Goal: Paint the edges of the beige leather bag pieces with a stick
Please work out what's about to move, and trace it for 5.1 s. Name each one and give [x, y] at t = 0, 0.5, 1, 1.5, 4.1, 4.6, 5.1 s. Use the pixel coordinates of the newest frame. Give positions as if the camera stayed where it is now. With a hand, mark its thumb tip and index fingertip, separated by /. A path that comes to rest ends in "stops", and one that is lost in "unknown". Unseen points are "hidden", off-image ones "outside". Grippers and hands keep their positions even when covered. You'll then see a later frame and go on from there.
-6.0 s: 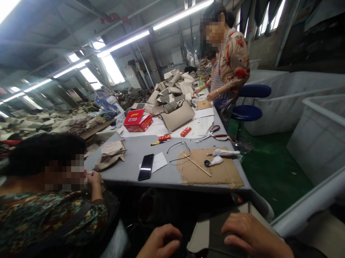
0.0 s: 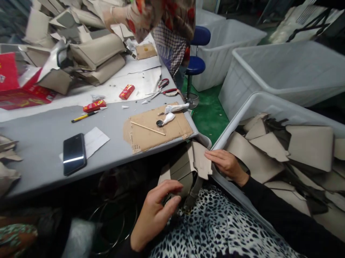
beige leather handbag with buckle strap: [188, 171] [154, 187] [147, 200] [155, 219] [153, 184] [152, 186] [150, 188]
small white plastic paint pouch: [169, 118] [169, 118] [169, 118] [169, 118] [166, 119] [164, 121] [162, 121]
left hand: [177, 197]/[182, 191] outside [130, 230]/[125, 218] [113, 244]/[124, 229] [121, 179]/[127, 187] [120, 181]/[128, 185] [117, 185]/[126, 189]
right hand: [214, 160]/[205, 157] [166, 187]/[154, 190] [154, 220]/[144, 224] [145, 200]/[152, 200] [166, 119]/[164, 116] [163, 120]/[159, 120] [161, 121]/[158, 121]

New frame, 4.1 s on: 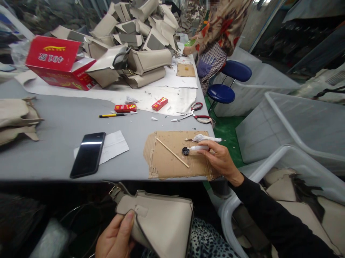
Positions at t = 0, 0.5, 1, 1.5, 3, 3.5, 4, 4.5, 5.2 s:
beige leather handbag with buckle strap: [161, 222] [158, 226] [155, 231] [155, 229] [153, 232] [154, 231] [155, 230] [159, 232] [149, 235]
left hand: [135, 211]/[135, 220] [133, 214]/[136, 217] [129, 219]/[133, 223] [129, 218]/[132, 221] [128, 220]/[128, 227] unknown
right hand: [199, 150]/[197, 145] [197, 151]/[192, 149] [194, 151]/[190, 149] [194, 150]/[190, 149] [198, 149]/[194, 145] [201, 147]/[196, 146] [200, 148]/[194, 143] [185, 147]/[179, 144] [165, 150]/[165, 151]

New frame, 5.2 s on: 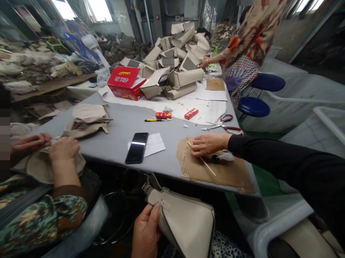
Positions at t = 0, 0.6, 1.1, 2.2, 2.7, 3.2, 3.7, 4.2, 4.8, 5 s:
beige leather handbag with buckle strap: [184, 221] [197, 217] [210, 218] [214, 224] [207, 224] [205, 227] [203, 228] [200, 231] [193, 232] [191, 225]
thin wooden stick: [202, 158] [268, 171] [248, 167] [256, 178] [221, 187] [214, 187] [209, 189] [211, 196] [218, 203] [242, 187]
left hand: [163, 203]/[164, 206] [178, 197]/[175, 211] [190, 194]/[188, 205] [191, 200]/[192, 204] [181, 198]/[181, 207] [178, 200]/[180, 204] [176, 197]/[179, 195] [174, 199]/[176, 197] [169, 197]/[170, 201] [167, 195]/[167, 203]
right hand: [196, 152]/[196, 154] [239, 164]/[238, 162] [228, 163]/[226, 161] [236, 171]/[232, 168] [212, 190]/[205, 190] [203, 193]/[199, 191] [199, 195]/[193, 194] [200, 201]/[193, 200] [205, 209]/[199, 209] [224, 185]/[220, 181]

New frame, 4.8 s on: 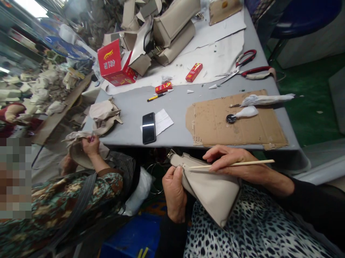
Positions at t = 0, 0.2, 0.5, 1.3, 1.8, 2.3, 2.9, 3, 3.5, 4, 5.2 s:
beige leather handbag with buckle strap: [210, 189] [208, 183] [210, 178] [216, 174] [219, 165] [222, 165] [222, 166] [222, 166] [221, 166] [223, 168] [216, 166]
thin wooden stick: [232, 165] [265, 144] [294, 126] [276, 124] [285, 129] [261, 134] [256, 134] [255, 133] [254, 130] [243, 134] [248, 127]
left hand: [182, 165]/[185, 168] [181, 163]/[183, 170] [186, 159]/[188, 165] [193, 154]/[194, 158] [199, 143]/[198, 151] [205, 142]/[205, 149] [204, 142]/[205, 147] [204, 142]/[205, 147] [203, 142]/[204, 146] [203, 142]/[204, 147] [199, 139]/[199, 147]
right hand: [217, 172]/[210, 173] [239, 146]/[234, 143] [263, 123]/[259, 121] [250, 123]/[246, 122] [256, 126]/[252, 122] [236, 137]/[232, 135] [233, 136]/[229, 135] [233, 136]/[230, 135] [233, 133]/[231, 133] [224, 139]/[221, 138] [228, 131]/[226, 130]

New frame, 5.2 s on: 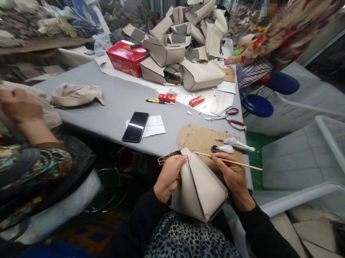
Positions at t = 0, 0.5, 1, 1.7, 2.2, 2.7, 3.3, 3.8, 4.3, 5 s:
beige leather handbag with buckle strap: [198, 188] [195, 192] [172, 221] [176, 236] [182, 240] [185, 232] [184, 234] [186, 237] [186, 233] [185, 234]
thin wooden stick: [228, 161] [203, 145] [200, 144] stops
left hand: [191, 157]/[186, 164] [187, 160]/[184, 166] [165, 173]/[167, 171] [174, 187]/[176, 187] [178, 188]/[182, 186] [182, 187]/[182, 185] [179, 191]/[177, 195] [184, 198]/[185, 190] [184, 195]/[183, 192] [182, 196]/[181, 191]
right hand: [213, 158]/[212, 157] [205, 144]/[196, 140] [180, 170]/[171, 165] [180, 183]/[176, 185] [183, 190]/[181, 192] [182, 187]/[187, 189] [179, 191]/[185, 195] [182, 192]/[188, 200] [184, 190]/[188, 199] [183, 190]/[185, 198]

